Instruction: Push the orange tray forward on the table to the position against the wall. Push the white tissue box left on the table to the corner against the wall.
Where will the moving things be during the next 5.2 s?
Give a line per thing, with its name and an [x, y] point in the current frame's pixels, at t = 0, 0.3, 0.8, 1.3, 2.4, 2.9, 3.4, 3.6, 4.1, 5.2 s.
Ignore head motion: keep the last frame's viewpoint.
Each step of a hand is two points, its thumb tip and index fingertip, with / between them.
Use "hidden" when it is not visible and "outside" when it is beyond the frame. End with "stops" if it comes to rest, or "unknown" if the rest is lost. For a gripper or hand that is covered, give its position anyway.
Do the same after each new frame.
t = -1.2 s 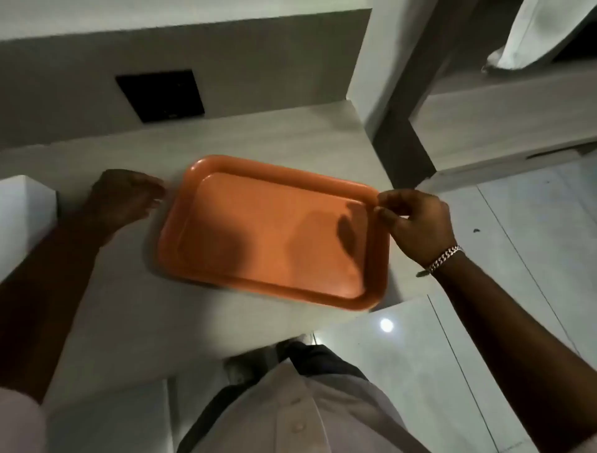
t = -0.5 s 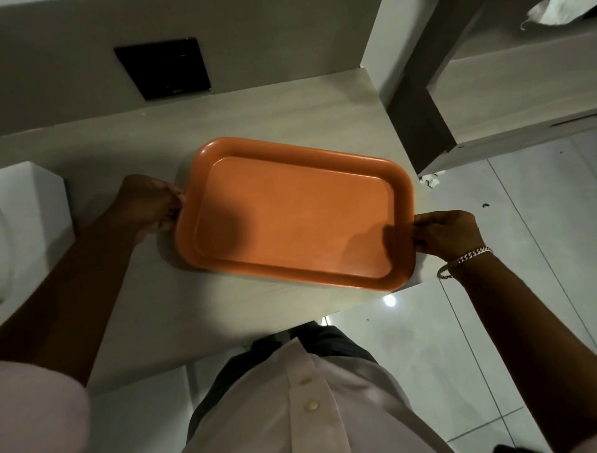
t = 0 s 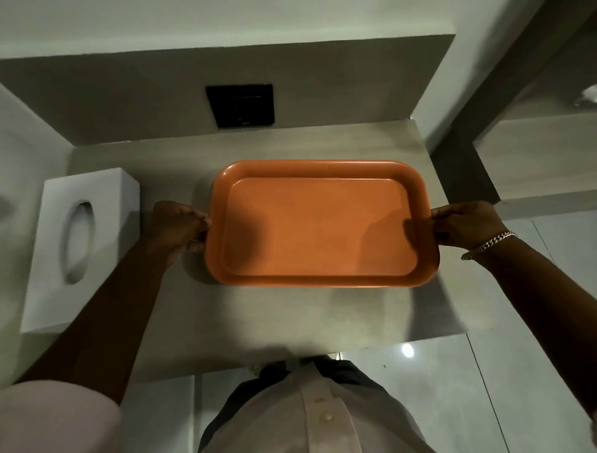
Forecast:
orange plastic tray: [320, 224] [309, 216] [305, 217] [305, 215] [300, 171] [307, 167] stops
white tissue box: [80, 245] [80, 245] [80, 245] [80, 245] [80, 245] [80, 245] [80, 245] [80, 245] [76, 239] [56, 226]
left hand: [210, 221]/[212, 219] [201, 226]/[204, 224] [257, 249]/[235, 213] [298, 303]/[284, 262] [295, 246]/[278, 206] [239, 258]/[213, 224] [136, 263]/[70, 241] [132, 265]/[69, 248] [128, 265]/[63, 247] [111, 304]/[67, 270]
right hand: [430, 227]/[428, 221] [413, 212]/[407, 204] [369, 230]/[380, 211] [317, 290]/[329, 250] [307, 237]/[320, 199] [266, 249]/[269, 204] [182, 295]/[172, 252] [174, 296]/[161, 256] [173, 296]/[162, 260] [143, 260]/[84, 233]

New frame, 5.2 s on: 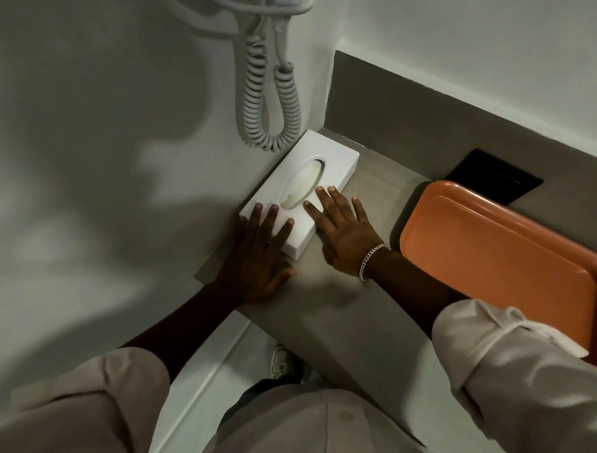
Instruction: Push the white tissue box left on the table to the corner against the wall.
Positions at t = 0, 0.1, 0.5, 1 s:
white tissue box: [302, 187] [303, 186] [315, 164] [321, 155]
left hand: [296, 267]/[286, 221] [298, 268]/[286, 219] [307, 244]/[297, 196] [314, 236]/[305, 187]
right hand: [327, 247]/[310, 202] [332, 246]/[311, 201] [335, 219]/[322, 178] [329, 210]/[326, 171]

